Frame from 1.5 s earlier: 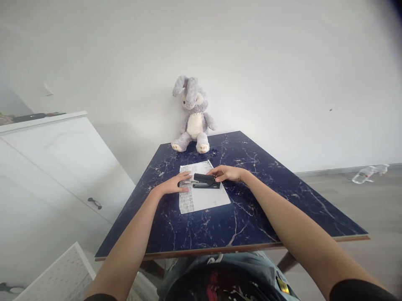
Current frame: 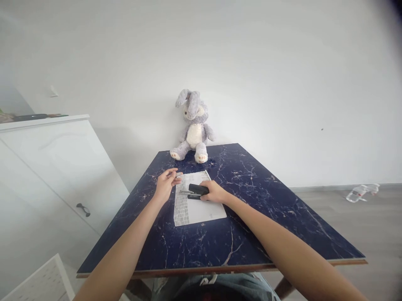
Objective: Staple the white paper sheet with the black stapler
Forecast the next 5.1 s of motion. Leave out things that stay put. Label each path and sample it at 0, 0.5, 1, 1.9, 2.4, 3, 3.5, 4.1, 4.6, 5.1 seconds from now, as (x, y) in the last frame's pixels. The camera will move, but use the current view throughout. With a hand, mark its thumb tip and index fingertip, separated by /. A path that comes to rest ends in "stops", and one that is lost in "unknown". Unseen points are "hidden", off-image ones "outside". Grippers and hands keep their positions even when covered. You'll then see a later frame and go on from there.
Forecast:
black stapler: (199, 191) (200, 193) (200, 193) (200, 193) (199, 191) (199, 191) (202, 189) (221, 172) (220, 182) (221, 185)
silver staple strip: (178, 175) (194, 177) hidden hidden hidden hidden hidden hidden hidden hidden
left hand: (177, 171)/(177, 171) (194, 182)/(196, 179) (163, 177)/(164, 174) (167, 180)/(168, 176) (185, 191)/(185, 185) (189, 195)/(189, 192) (188, 197)/(189, 189) (199, 193)/(201, 185) (204, 201)/(211, 192) (205, 203)/(214, 195)
right hand: (202, 198)/(200, 192) (197, 188)/(190, 186) (235, 174)/(231, 172) (232, 174)/(229, 169) (200, 198)/(197, 191) (201, 197)/(200, 193) (202, 194)/(204, 191) (219, 175)/(221, 172) (219, 187)/(218, 184) (215, 172)/(218, 182)

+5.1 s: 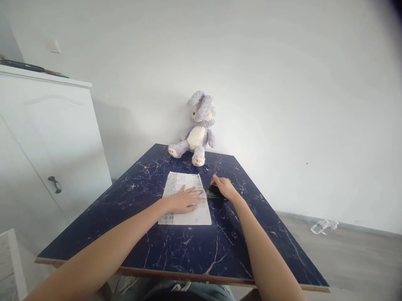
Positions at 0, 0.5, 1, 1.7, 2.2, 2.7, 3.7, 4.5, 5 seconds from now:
black stapler: (215, 192) (210, 192) (209, 194) (217, 191) (188, 190) (223, 211) (181, 208) stops
white paper sheet: (185, 199) (185, 199) (185, 199) (185, 199) (185, 199) (219, 224) (177, 217) (173, 220) (198, 219)
left hand: (197, 207)/(206, 201) (199, 207)/(209, 201) (198, 208)/(208, 202) (201, 208)/(209, 202) (178, 170)/(180, 176) (179, 174)/(180, 181) (116, 159)/(114, 170) (152, 162)/(144, 171) (186, 183)/(181, 193)
right hand: (212, 179)/(212, 189) (209, 180)/(208, 188) (207, 184)/(210, 190) (220, 198)/(218, 192) (192, 197)/(194, 191) (224, 218)/(222, 211) (175, 178)/(182, 173) (170, 192)/(165, 185) (198, 184)/(196, 186)

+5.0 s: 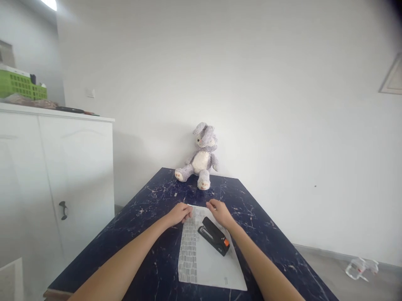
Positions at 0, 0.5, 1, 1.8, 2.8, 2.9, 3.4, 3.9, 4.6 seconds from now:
black stapler: (214, 236) (203, 219) (204, 217) (203, 222) (199, 207) (199, 208) (198, 210) (211, 209) (206, 221)
white paper sheet: (207, 248) (203, 235) stops
silver staple strip: hidden hidden hidden hidden (194, 199) (193, 199) (192, 201) (181, 191) (206, 208)
left hand: (194, 207)/(190, 218) (190, 210)/(189, 213) (191, 213)/(192, 211) (183, 193)/(187, 199) (186, 196)/(191, 200) (187, 197)/(191, 200) (190, 201)/(193, 201) (179, 191)/(182, 190) (197, 202)/(199, 206)
right hand: (206, 208)/(205, 211) (205, 224)/(202, 218) (210, 221)/(204, 214) (217, 227)/(204, 219) (211, 210)/(198, 203) (210, 210)/(197, 204) (206, 211)/(198, 207) (212, 212)/(212, 210) (202, 213)/(203, 206)

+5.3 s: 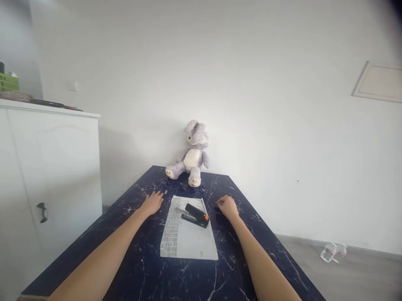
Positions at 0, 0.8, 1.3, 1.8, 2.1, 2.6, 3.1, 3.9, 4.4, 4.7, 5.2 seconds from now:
black stapler: (196, 216) (196, 216) (196, 216) (193, 214) (193, 213) (193, 214) (193, 213) (195, 213) (193, 214) (217, 205) (214, 212)
silver staple strip: hidden hidden hidden (167, 193) (181, 204) hidden hidden hidden hidden hidden hidden
left hand: (162, 199)/(164, 195) (166, 201)/(170, 197) (164, 201)/(165, 200) (172, 194)/(173, 192) (183, 205)/(184, 204) (186, 211)/(186, 211) (186, 211)/(186, 210) (180, 214)/(183, 209) (187, 217)/(186, 209) (190, 221)/(193, 210) (194, 233)/(203, 223)
right hand: (221, 204)/(217, 204) (219, 205)/(213, 198) (217, 206)/(210, 201) (191, 217)/(189, 207) (191, 217)/(190, 211) (191, 217)/(191, 212) (191, 217)/(191, 212) (192, 216)/(193, 213) (190, 217)/(189, 211) (214, 206)/(214, 205) (211, 216)/(210, 213)

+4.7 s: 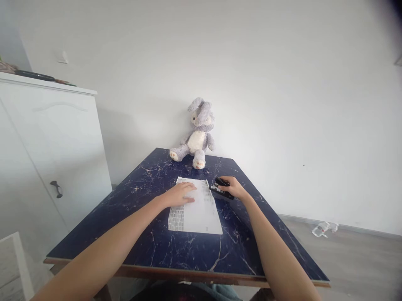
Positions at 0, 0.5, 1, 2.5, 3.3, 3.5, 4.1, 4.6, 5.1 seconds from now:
black stapler: (221, 187) (218, 194) (214, 194) (203, 187) (192, 184) (190, 187) (195, 186) stops
left hand: (194, 201)/(197, 191) (199, 212)/(208, 204) (195, 210)/(207, 206) (191, 182)/(194, 183) (185, 181)/(186, 180) (183, 181)/(184, 181) (182, 184)/(184, 183) stops
right hand: (219, 188)/(218, 187) (215, 198)/(214, 194) (209, 193)/(208, 192) (204, 188)/(204, 187) unknown

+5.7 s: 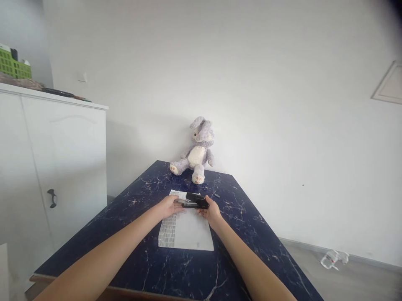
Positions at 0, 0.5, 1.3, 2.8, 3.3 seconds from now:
black stapler: (195, 201) (188, 201) (187, 202) (190, 212) (190, 214)
silver staple strip: hidden hidden hidden (186, 190) (195, 198)
right hand: (206, 196)/(201, 200) (196, 201)/(193, 196) (196, 204)/(190, 197) (195, 218)/(200, 209) (196, 206)/(196, 198)

